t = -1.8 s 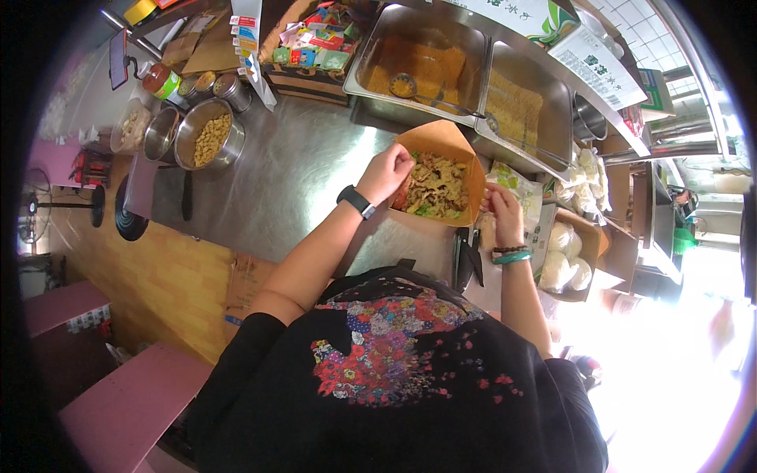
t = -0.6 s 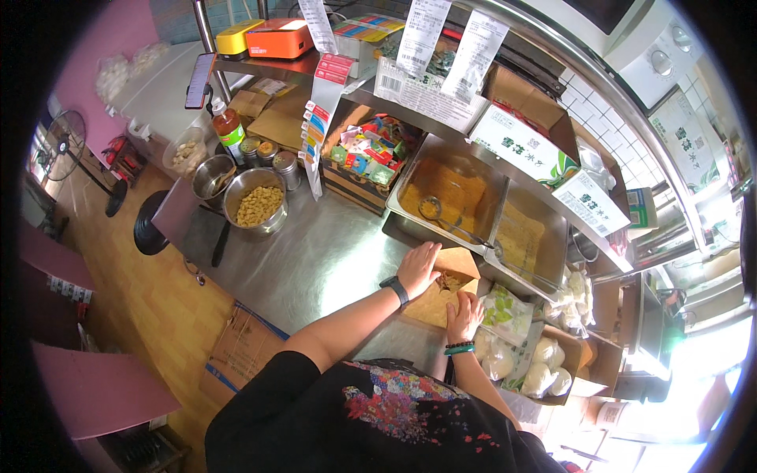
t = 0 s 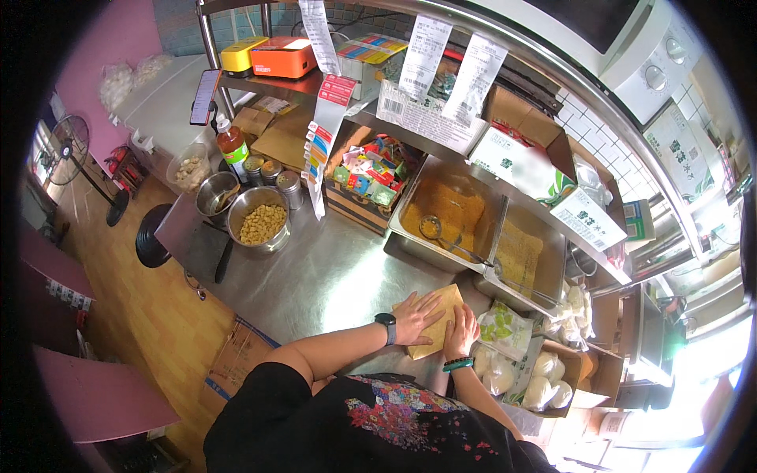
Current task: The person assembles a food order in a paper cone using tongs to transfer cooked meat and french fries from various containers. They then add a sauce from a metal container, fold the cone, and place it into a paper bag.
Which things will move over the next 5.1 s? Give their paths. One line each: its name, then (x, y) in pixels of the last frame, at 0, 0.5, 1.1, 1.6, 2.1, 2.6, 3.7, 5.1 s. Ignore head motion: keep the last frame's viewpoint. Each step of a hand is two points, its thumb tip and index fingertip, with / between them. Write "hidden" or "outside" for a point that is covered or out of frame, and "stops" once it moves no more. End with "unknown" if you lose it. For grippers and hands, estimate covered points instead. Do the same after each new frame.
kraft paper takeout box: (435, 320) (426, 317) (425, 321) (418, 322) (416, 318) (419, 325) (414, 319) (415, 319)
left hand: (430, 342)/(444, 311) (425, 341)/(431, 307) (431, 316)/(436, 289) (434, 314)/(436, 287) (435, 319)/(438, 289) (433, 317)/(437, 291) (418, 307)/(420, 282) (413, 307)/(415, 281)
right hand: (450, 324)/(458, 308) (432, 318)/(446, 299) (434, 316)/(448, 295) (429, 315)/(442, 295) (422, 313)/(436, 291) (436, 314)/(442, 298) (421, 317)/(428, 306) (432, 309)/(452, 294)

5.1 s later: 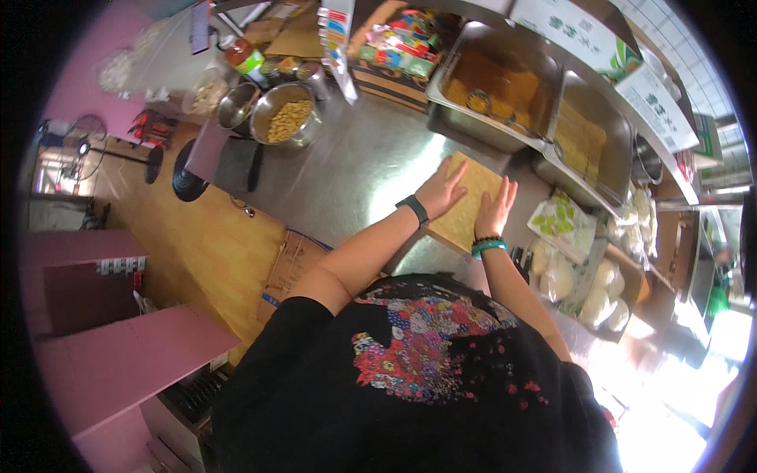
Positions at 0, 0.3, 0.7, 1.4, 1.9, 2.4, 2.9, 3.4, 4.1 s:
brown paper bag with handles: (296, 35) (296, 35) (296, 35) (298, 42) (273, 40) (230, 82) (216, 174) (271, 135) (323, 124)
strip of colorful stickers: (336, 33) (336, 33) (336, 33) (336, 33) (327, 17) (317, 18) (352, 25) (268, 18) (268, 18)
left hand: (464, 191)/(465, 161) (397, 149)/(393, 127) (315, 67)/(310, 56) (328, 57)/(330, 54) (311, 57)/(310, 56) (241, 120)/(242, 111) (150, 203)/(154, 195) (209, 160)/(216, 151) (271, 150)/(271, 136)
right hand: (486, 194)/(508, 178) (488, 195)/(509, 179) (472, 182)/(482, 163) (338, 93)/(343, 82) (350, 56)/(352, 43) (349, 55)/(344, 51) (370, 95)/(372, 87) (376, 168)/(386, 152) (419, 178)/(404, 159)

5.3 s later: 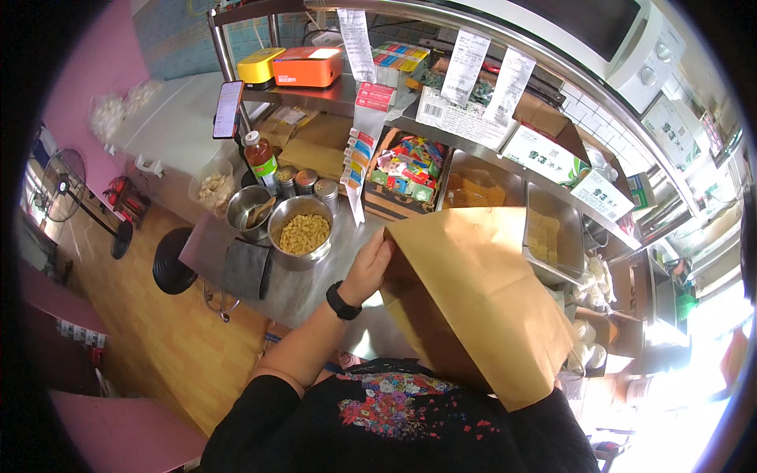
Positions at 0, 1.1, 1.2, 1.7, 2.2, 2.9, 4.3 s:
kraft paper takeout box: (482, 299) (482, 299) (482, 299) (482, 299) (482, 299) (471, 329) (455, 282)
brown paper bag with handles: (475, 296) (477, 276) (480, 278) (432, 295) (403, 288) (378, 286) (379, 230)
left hand: (391, 245)/(399, 224) (391, 277)/(399, 259) (392, 275)/(400, 260) (335, 256)/(349, 250) (322, 274)/(333, 272) (305, 290)/(317, 290) (395, 306)/(404, 287)
right hand: (462, 273)/(443, 252) (521, 338)/(463, 323) (524, 342)/(463, 329) (533, 346)/(471, 334) (502, 275)/(498, 274) (475, 290)/(471, 298) (507, 236)/(473, 246)

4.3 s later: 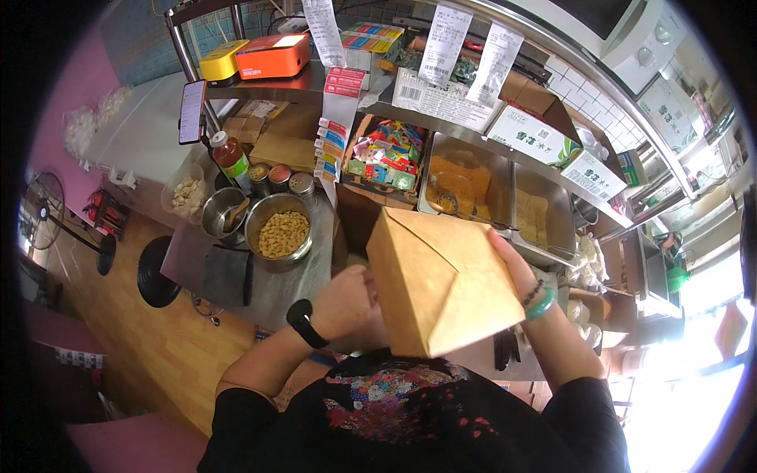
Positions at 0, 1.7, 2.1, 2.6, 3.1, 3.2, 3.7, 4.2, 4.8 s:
kraft paper takeout box: (441, 281) (391, 278) (391, 279) (384, 282) (380, 272) (379, 271) stops
brown paper bag with handles: (355, 231) (412, 275) (415, 275) (411, 283) (405, 280) (403, 278) (411, 276) (408, 258) (408, 258)
left hand: (380, 309)/(387, 289) (334, 264)/(341, 259) (357, 259)/(371, 257) (349, 266)/(361, 265) (340, 255)/(348, 252) (338, 254)/(346, 251) (332, 250)/(340, 248) (299, 114)/(307, 101) outside
right hand: (493, 229)/(457, 241) (406, 266)/(405, 283) (405, 276)/(414, 276) (417, 305)/(417, 295) (396, 286)/(403, 289) (408, 289)/(412, 284) (382, 265)/(394, 256) (427, 10)/outside outside

